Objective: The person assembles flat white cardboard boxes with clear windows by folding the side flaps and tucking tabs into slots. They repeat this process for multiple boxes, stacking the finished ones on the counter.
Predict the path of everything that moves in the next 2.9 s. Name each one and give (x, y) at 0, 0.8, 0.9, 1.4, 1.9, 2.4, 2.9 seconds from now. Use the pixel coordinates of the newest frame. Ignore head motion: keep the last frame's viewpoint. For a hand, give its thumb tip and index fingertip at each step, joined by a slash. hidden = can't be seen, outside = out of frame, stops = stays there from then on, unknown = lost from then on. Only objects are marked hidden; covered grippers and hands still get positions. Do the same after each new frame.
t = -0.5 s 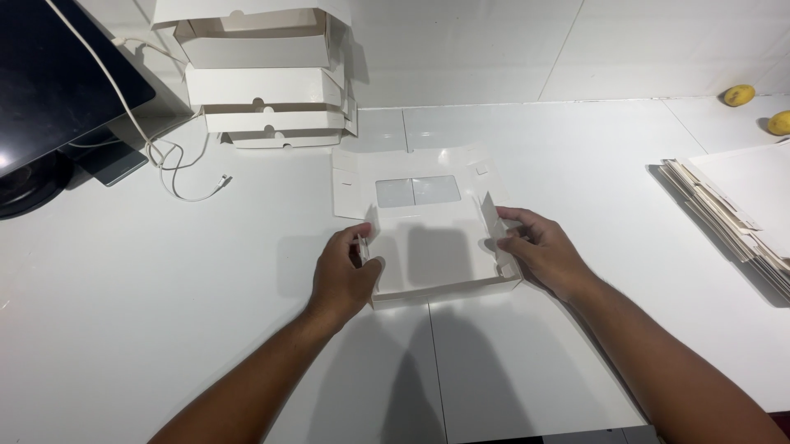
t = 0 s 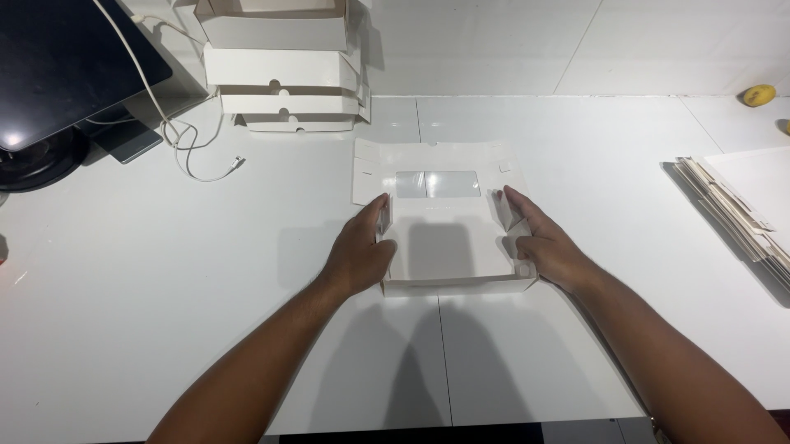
left hand: (387, 248)/(382, 197) (380, 234)/(380, 232) (380, 237)/(360, 229) (372, 231)/(370, 231) (373, 210)/(378, 231) (367, 213)/(378, 192) (359, 221)/(381, 204)
right hand: (520, 264)/(504, 195) (518, 237)/(520, 236) (513, 236)/(533, 231) (519, 236)/(528, 213) (530, 219)/(521, 207) (526, 223)/(517, 199) (541, 218)/(512, 204)

